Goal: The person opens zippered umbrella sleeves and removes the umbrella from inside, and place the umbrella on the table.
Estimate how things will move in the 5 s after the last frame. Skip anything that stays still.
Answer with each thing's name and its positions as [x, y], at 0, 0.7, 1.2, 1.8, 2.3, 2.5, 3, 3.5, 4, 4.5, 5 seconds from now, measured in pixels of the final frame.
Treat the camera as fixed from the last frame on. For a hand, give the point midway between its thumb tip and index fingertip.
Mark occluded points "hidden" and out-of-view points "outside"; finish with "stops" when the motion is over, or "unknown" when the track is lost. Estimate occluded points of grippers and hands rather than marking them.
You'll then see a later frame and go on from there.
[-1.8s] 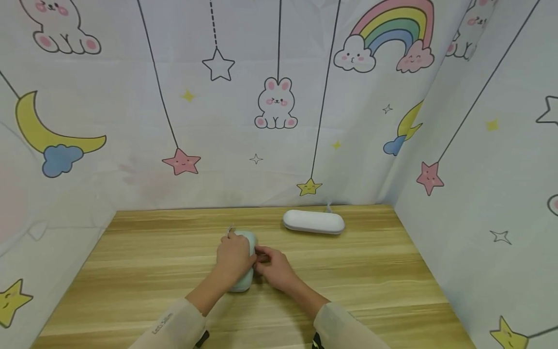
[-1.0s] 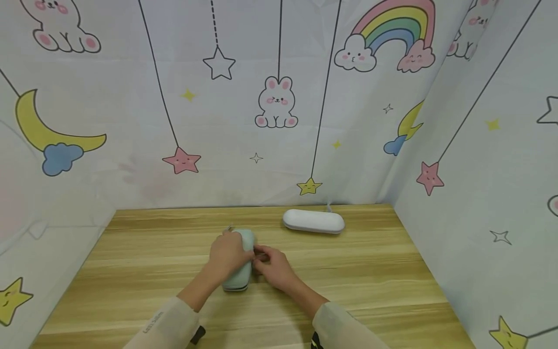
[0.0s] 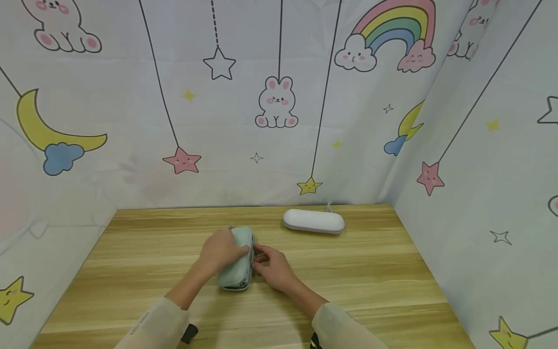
mint green zippered umbrella case: [237, 259] [235, 258] [232, 258] [230, 257] [226, 257] [225, 257] [224, 256] [222, 257] stops
left hand: [237, 248] [231, 240] [224, 236] [217, 235] [209, 229] [208, 228] [206, 228] [198, 233] [194, 242] stops

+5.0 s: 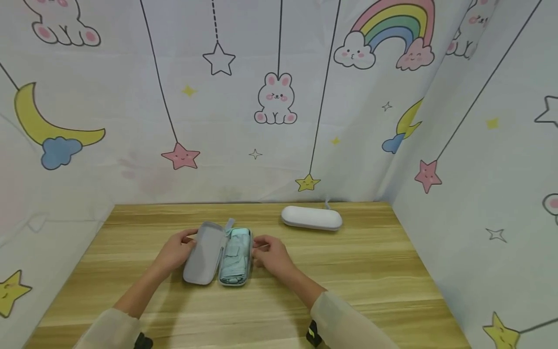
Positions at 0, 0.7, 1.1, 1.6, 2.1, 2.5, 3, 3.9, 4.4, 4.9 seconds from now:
right hand: [248, 244] [242, 242] [237, 250] [233, 252] [233, 248] [232, 248] [233, 245] stops

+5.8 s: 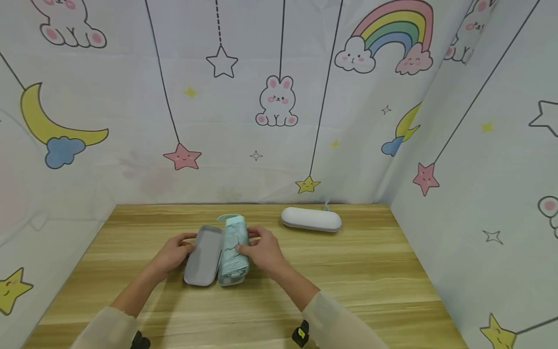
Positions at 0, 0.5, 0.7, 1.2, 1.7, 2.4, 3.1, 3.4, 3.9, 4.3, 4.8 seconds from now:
folded mint green umbrella: [235, 248] [239, 245] [241, 244] [247, 245] [253, 247] [259, 250] [261, 255] stops
right hand: [237, 237] [241, 235] [244, 234] [249, 235] [255, 238] [261, 241] [263, 246] stops

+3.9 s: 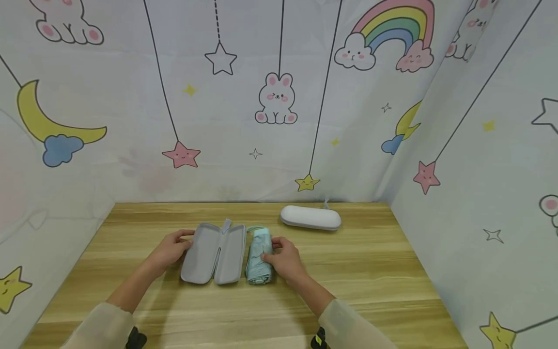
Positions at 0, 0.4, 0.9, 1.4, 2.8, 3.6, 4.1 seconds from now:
left hand: [190, 236] [190, 236] [190, 235] [189, 227] [231, 233] [253, 233] [268, 230]
right hand: [261, 247] [259, 247] [261, 248] [263, 246] [273, 241] [284, 240] [294, 235]

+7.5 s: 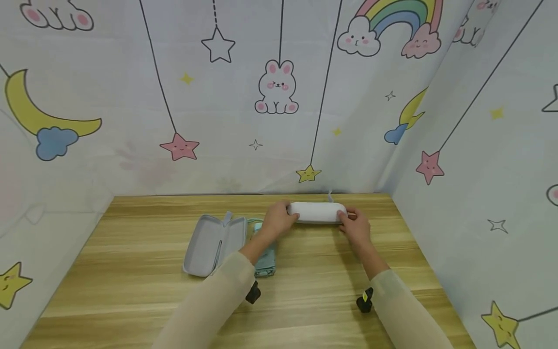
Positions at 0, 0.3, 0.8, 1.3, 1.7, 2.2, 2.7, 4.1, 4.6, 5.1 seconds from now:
white zippered umbrella case: [316, 212] [324, 216] [328, 225] [328, 235] [325, 246] [321, 257] [319, 262] stops
left hand: [291, 211] [298, 221] [307, 232] [312, 249] [314, 261] [314, 273] [313, 279] [311, 253] [321, 262] [324, 266]
right hand: [336, 208] [342, 206] [343, 206] [335, 209] [326, 215] [318, 224] [314, 228] [311, 223] [309, 224] [306, 225]

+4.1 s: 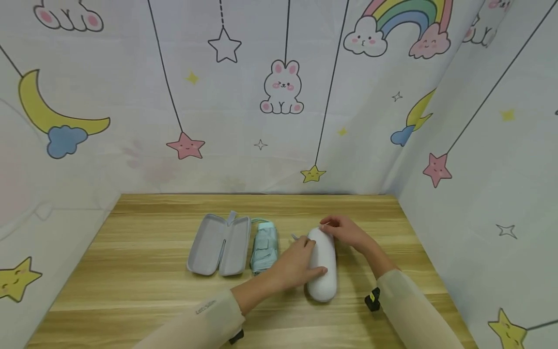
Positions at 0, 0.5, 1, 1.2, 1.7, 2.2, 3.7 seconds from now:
left hand: [315, 254] [324, 264] stops

